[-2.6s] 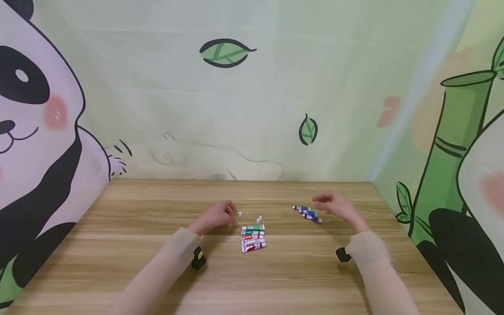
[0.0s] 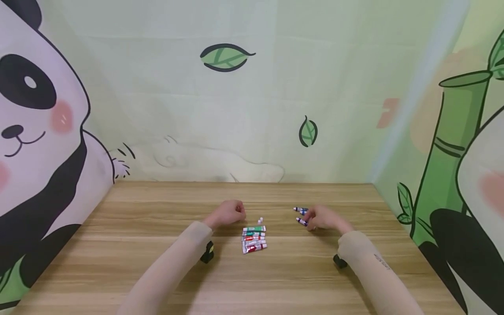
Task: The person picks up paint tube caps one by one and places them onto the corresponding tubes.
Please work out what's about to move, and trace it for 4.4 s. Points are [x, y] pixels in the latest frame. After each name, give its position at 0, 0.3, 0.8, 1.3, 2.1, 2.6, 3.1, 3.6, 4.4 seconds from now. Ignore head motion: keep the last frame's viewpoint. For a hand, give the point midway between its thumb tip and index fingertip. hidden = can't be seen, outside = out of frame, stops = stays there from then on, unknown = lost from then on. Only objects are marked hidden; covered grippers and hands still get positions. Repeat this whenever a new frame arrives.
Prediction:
purple paint tube: [302, 222] [302, 222] [304, 212] [305, 195] [294, 174] [281, 178] [273, 184] [272, 186] [268, 190]
small white tube cap: hidden hidden hidden [238, 182] [245, 179] [250, 182] [256, 184] [255, 184] [251, 188]
left hand: [242, 212] [243, 211] [242, 202] [239, 181] [245, 179] [250, 182] [255, 182] [254, 184] [249, 187]
right hand: [298, 220] [298, 221] [300, 211] [300, 195] [290, 176] [276, 180] [268, 186] [266, 187] [262, 190]

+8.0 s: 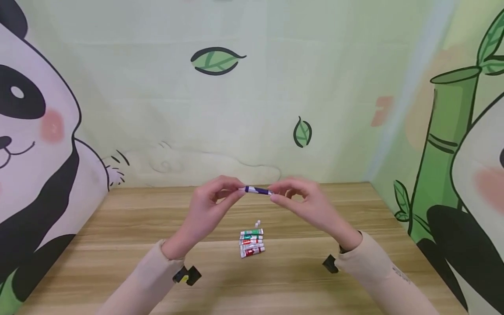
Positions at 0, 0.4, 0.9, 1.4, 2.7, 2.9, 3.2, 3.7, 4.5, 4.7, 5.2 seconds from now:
purple paint tube: [259, 190] [257, 191] [259, 194] [257, 191] [259, 197] [258, 200] [255, 210] [253, 221] [253, 225] stops
small white tube cap: [243, 189] [242, 191] [243, 193] [242, 191] [246, 196] [245, 199] [244, 210] [242, 221] hidden hidden hidden
left hand: [242, 189] [242, 189] [243, 192] [241, 190] [246, 194] [245, 197] [244, 207] [241, 217] [241, 221] stops
right hand: [266, 193] [266, 193] [266, 192] [264, 193] [264, 194] [261, 198] [259, 206] [256, 217] stops

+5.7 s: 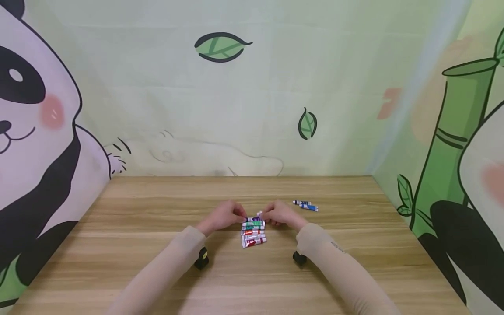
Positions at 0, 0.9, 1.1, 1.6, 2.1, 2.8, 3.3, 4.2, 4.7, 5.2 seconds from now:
left hand: [244, 215] [244, 220] [244, 220] [244, 217] [238, 214] [228, 212] [224, 211] [243, 207] [255, 210] [261, 212]
right hand: [257, 213] [258, 219] [258, 218] [260, 216] [277, 214] [303, 210] [307, 203] [301, 207] stops

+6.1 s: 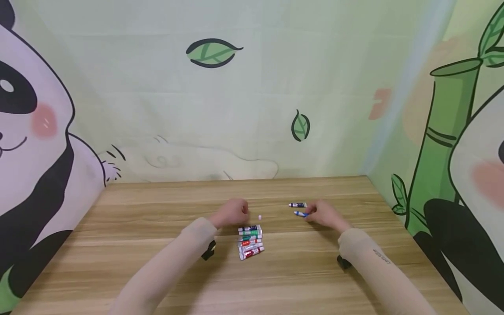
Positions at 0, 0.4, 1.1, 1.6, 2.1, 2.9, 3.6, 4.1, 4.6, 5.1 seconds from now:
blue paint tube: [302, 214] [302, 213] [301, 214] [301, 211] [297, 184] [297, 150] [280, 151] [271, 158] [263, 165] [261, 171]
small white tube cap: hidden [231, 209] [217, 193] [214, 189] [213, 175] [214, 161] [222, 154] [234, 156] [241, 162] [241, 170]
left hand: [244, 212] [230, 206] [219, 193] [216, 188] [214, 175] [215, 163] [222, 156] [234, 159] [239, 165] [240, 172]
right hand: [298, 213] [298, 213] [298, 213] [298, 211] [294, 187] [292, 155] [277, 155] [270, 162] [262, 169] [260, 174]

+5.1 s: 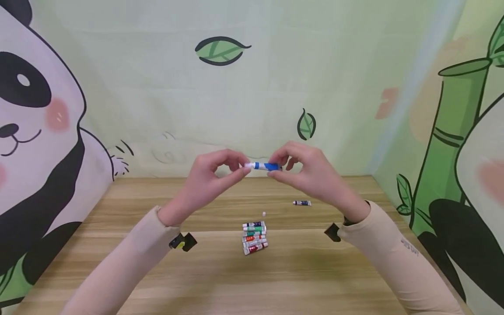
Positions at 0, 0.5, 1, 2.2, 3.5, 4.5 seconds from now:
blue paint tube: [268, 166] [266, 169] [262, 173] [265, 175] [264, 187] [262, 190]
small white tube cap: [248, 165] [249, 169] [249, 172] [249, 175] [248, 188] [247, 191]
left hand: [247, 168] [248, 171] [248, 173] [248, 177] [250, 186] [247, 192]
right hand: [266, 171] [264, 174] [264, 175] [263, 177] [260, 187] [258, 190]

